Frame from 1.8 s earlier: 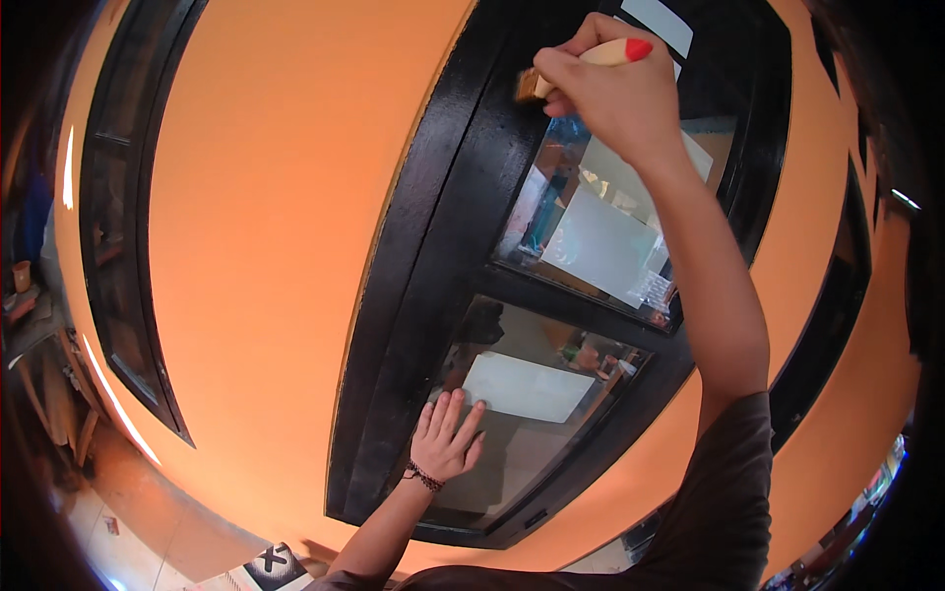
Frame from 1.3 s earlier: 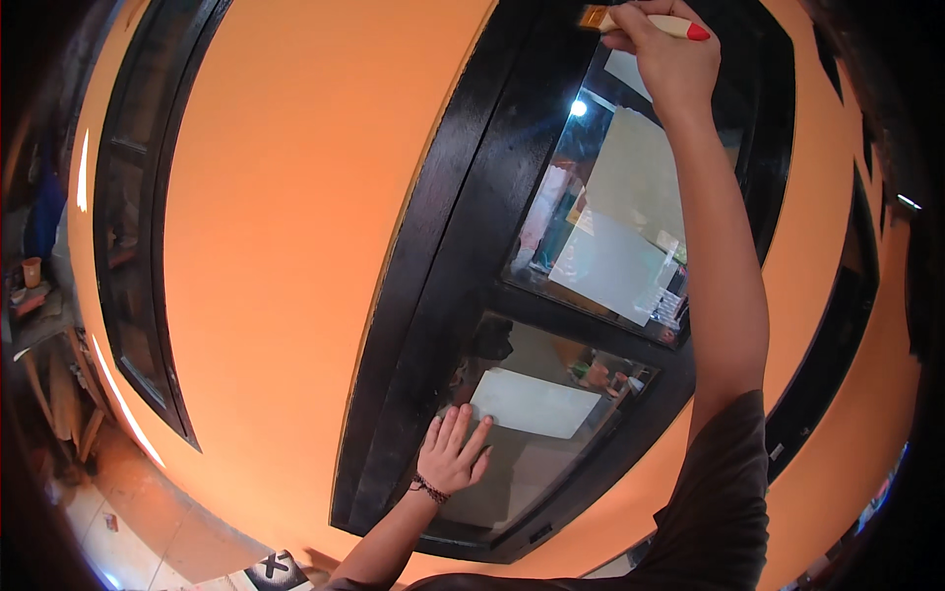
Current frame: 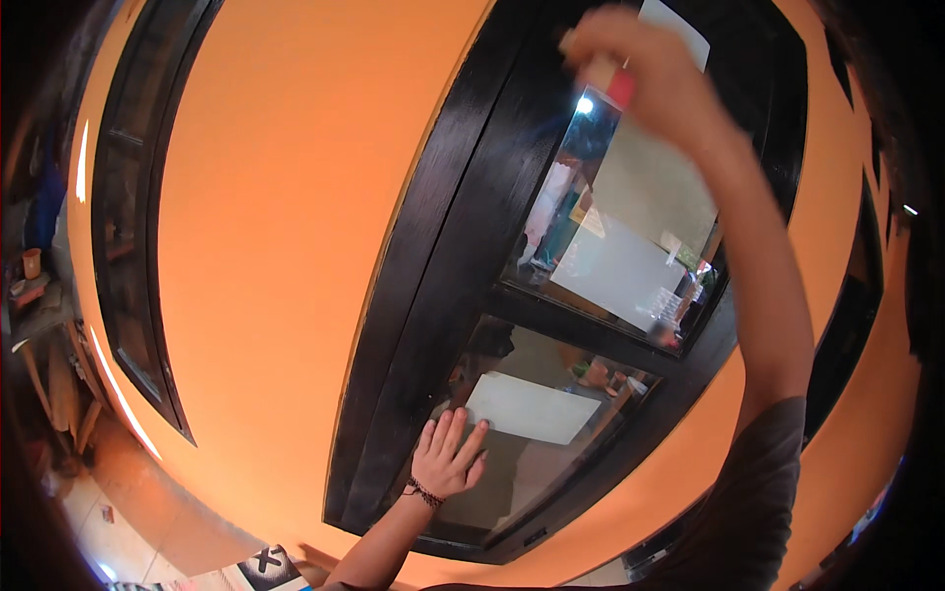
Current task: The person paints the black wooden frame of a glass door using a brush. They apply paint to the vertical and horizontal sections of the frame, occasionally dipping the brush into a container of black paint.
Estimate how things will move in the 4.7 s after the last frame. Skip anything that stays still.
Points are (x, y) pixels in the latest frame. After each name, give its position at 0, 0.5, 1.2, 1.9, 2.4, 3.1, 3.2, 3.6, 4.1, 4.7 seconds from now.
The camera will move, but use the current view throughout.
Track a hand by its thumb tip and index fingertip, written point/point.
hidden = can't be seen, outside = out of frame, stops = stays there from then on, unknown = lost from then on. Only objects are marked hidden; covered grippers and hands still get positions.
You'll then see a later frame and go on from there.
paintbrush with cream handle and red tip: (596, 66) (631, 90) (501, 302) (602, 19) (549, 128) (619, 103) (621, 57) outside outside outside
right hand: (595, 60)/(594, 59) (602, 114)/(602, 97) (504, 279)/(500, 265) (593, 33)/(595, 20) (544, 109)/(533, 86) (602, 102)/(615, 88) (608, 69)/(618, 56) outside outside outside

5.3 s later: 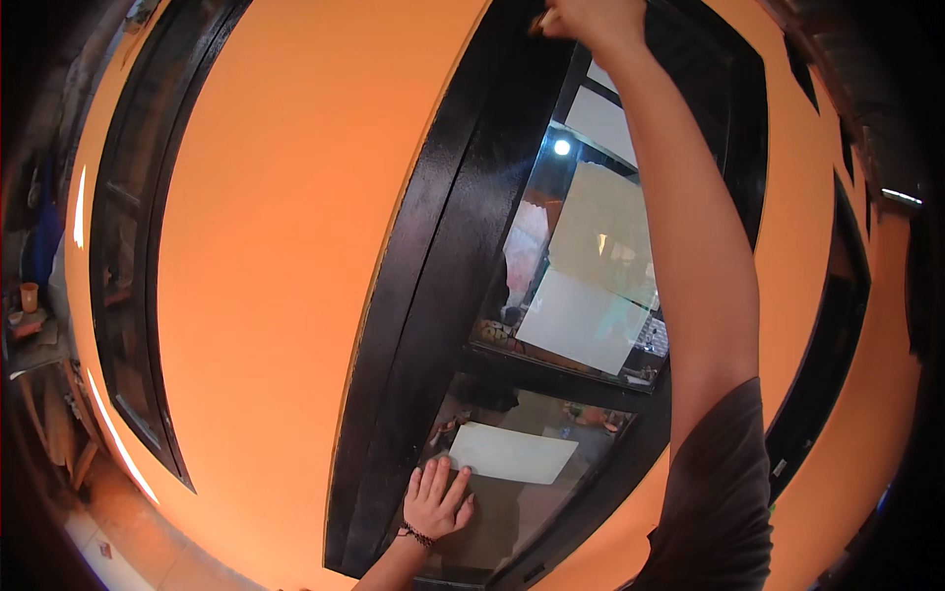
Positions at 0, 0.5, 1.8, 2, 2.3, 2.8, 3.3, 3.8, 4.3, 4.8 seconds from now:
paintbrush with cream handle and red tip: (552, 18) (529, 186) outside outside outside outside outside outside outside outside
left hand: (468, 493)/(466, 463) (464, 488)/(461, 457) outside unknown
right hand: outside/(573, 4) (515, 179)/(533, 177) outside outside outside outside outside outside outside outside

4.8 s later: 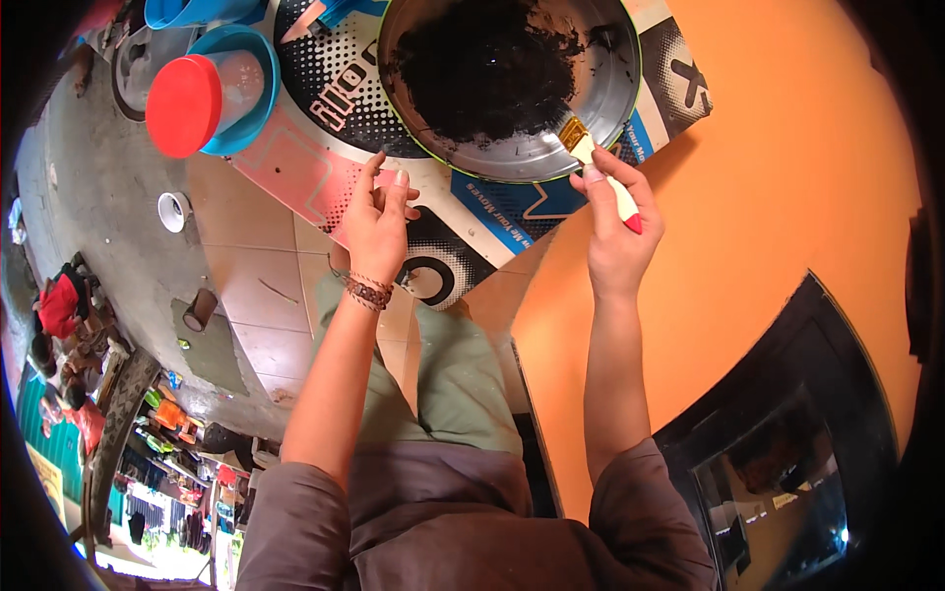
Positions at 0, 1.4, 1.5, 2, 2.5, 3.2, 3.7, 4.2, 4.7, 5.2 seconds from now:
paintbrush with cream handle and red tip: (595, 163) (528, 112) (518, 126) (512, 132) (501, 134) (489, 143) (466, 138) (509, 132) (572, 84) (546, 113)
left hand: (404, 169)/(385, 148) (411, 130)/(400, 121) (414, 128)/(404, 120) stops
right hand: (590, 170)/(591, 154) (528, 130)/(517, 111) (521, 139)/(511, 127) (516, 151)/(508, 137) (503, 154)/(495, 143) (499, 171)/(483, 160) (483, 177)/(475, 175) (527, 150)/(513, 140) (562, 113)/(550, 102) (565, 120)/(544, 110)

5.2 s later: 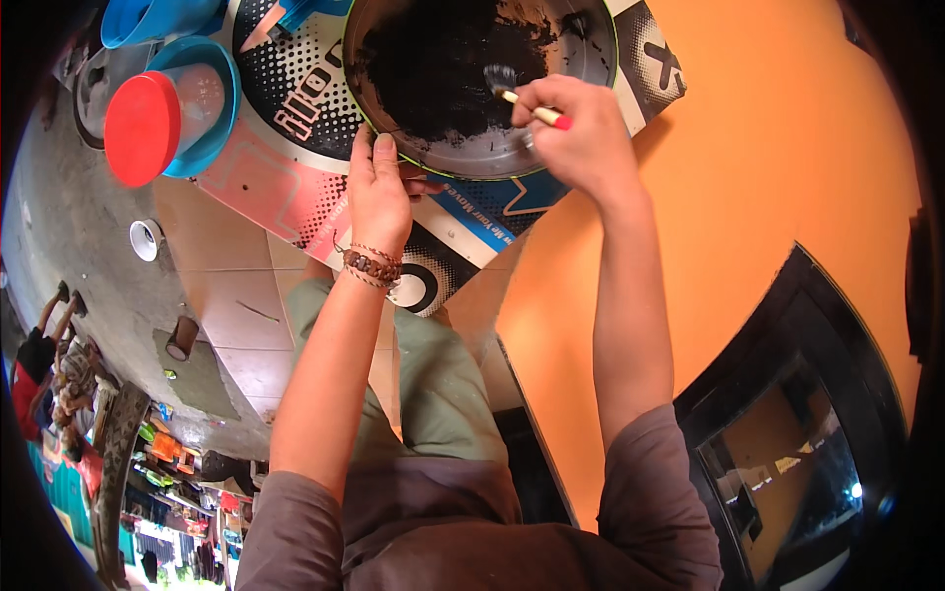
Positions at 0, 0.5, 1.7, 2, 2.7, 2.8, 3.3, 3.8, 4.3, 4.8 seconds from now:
paintbrush with cream handle and red tip: (524, 102) (548, 73) (458, 120) (489, 112) (468, 135) (478, 101) (444, 99) (500, 95) (500, 91) (512, 106)
right hand: (545, 108)/(522, 99) (542, 100)/(528, 92) (473, 139)/(458, 129) (512, 122)/(497, 114) (483, 158)/(468, 146) (484, 136)/(470, 127) (460, 115)/(443, 111) (503, 119)/(493, 123) (497, 95)/(496, 90) (510, 113)/(501, 100)

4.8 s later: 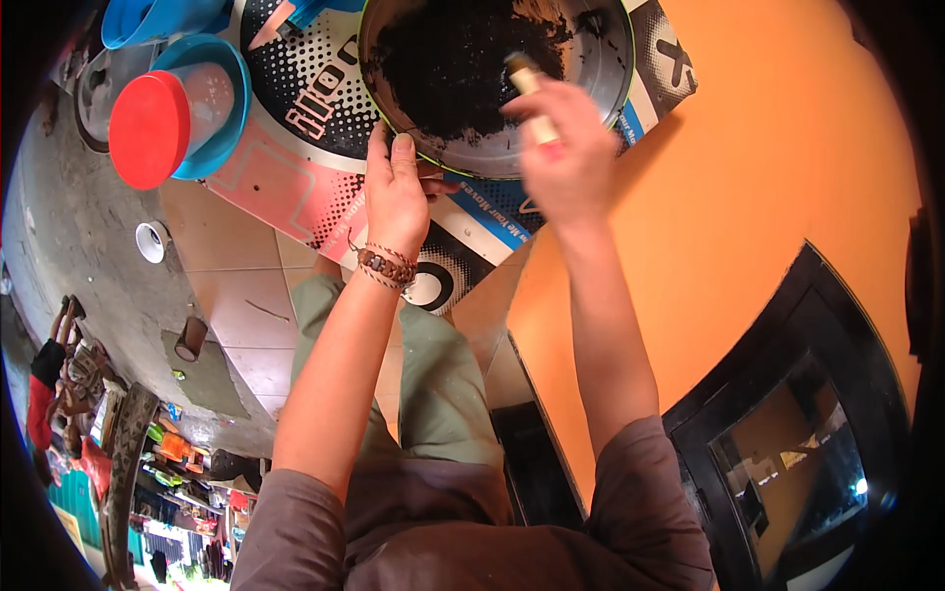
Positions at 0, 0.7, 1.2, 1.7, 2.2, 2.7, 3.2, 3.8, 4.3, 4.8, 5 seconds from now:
paintbrush with cream handle and red tip: (533, 105) (504, 105) (564, 109) (533, 93) (574, 127) (677, 238) outside outside (592, 587) (601, 569) (602, 569)
round metal paint tin with green rim: (496, 61) (504, 57) (498, 53) (466, 53) (471, 50) (480, 44) stops
left hand: (405, 129)/(395, 118) (413, 128)/(401, 114) (404, 126)/(388, 109) (368, 127)/(351, 112) (370, 127)/(355, 107) (337, 233)/(335, 248) (414, 318)/(397, 325) (671, 406)/(635, 413) (719, 469)/(709, 462) (769, 523)/(760, 511) (780, 548)/(786, 544)
right hand: (531, 112)/(522, 100) (515, 121)/(504, 107) (600, 139)/(606, 129) (538, 95)/(541, 88) (564, 128)/(573, 123) (696, 278)/(687, 261) (652, 589)/outside outside (578, 590)/outside (587, 573)/(597, 575) (590, 573)/(603, 574)

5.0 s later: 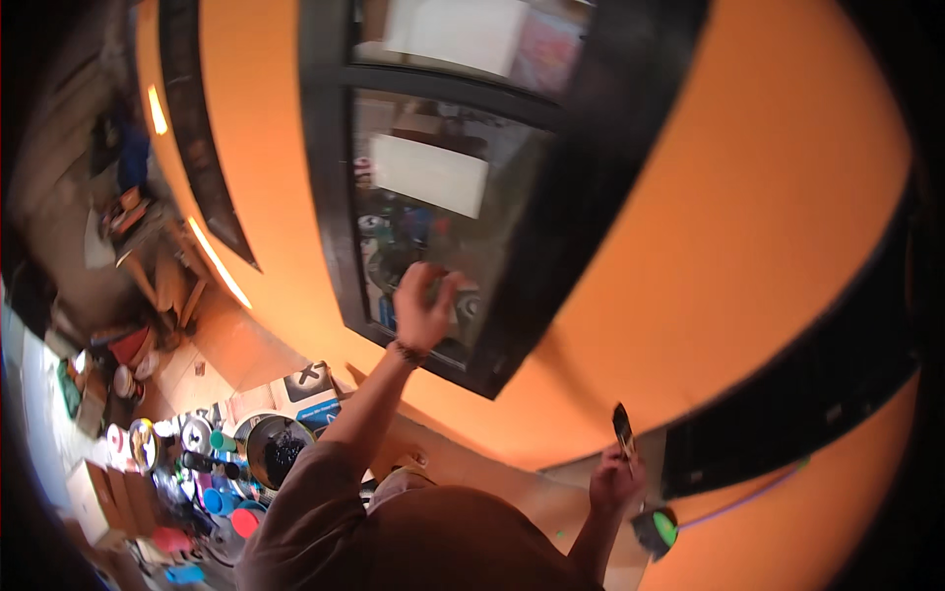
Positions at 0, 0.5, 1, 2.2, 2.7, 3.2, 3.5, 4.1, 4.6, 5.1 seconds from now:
paintbrush with cream handle and red tip: (626, 440) (606, 383) (597, 402) (673, 87) (640, 147) (565, 237) (610, 143) (529, 307) (536, 306) hidden
left hand: (456, 274)/(447, 272) (506, 202)/(500, 154) (506, 202)/(506, 154) unknown
right hand: (635, 453)/(636, 437) (618, 395)/(618, 378) (608, 406)/(605, 391) (668, 101)/(666, 84) (643, 159)/(638, 135) (579, 227)/(581, 212) (611, 168)/(610, 159) (540, 300)/(542, 293) (539, 316)/(543, 309) outside

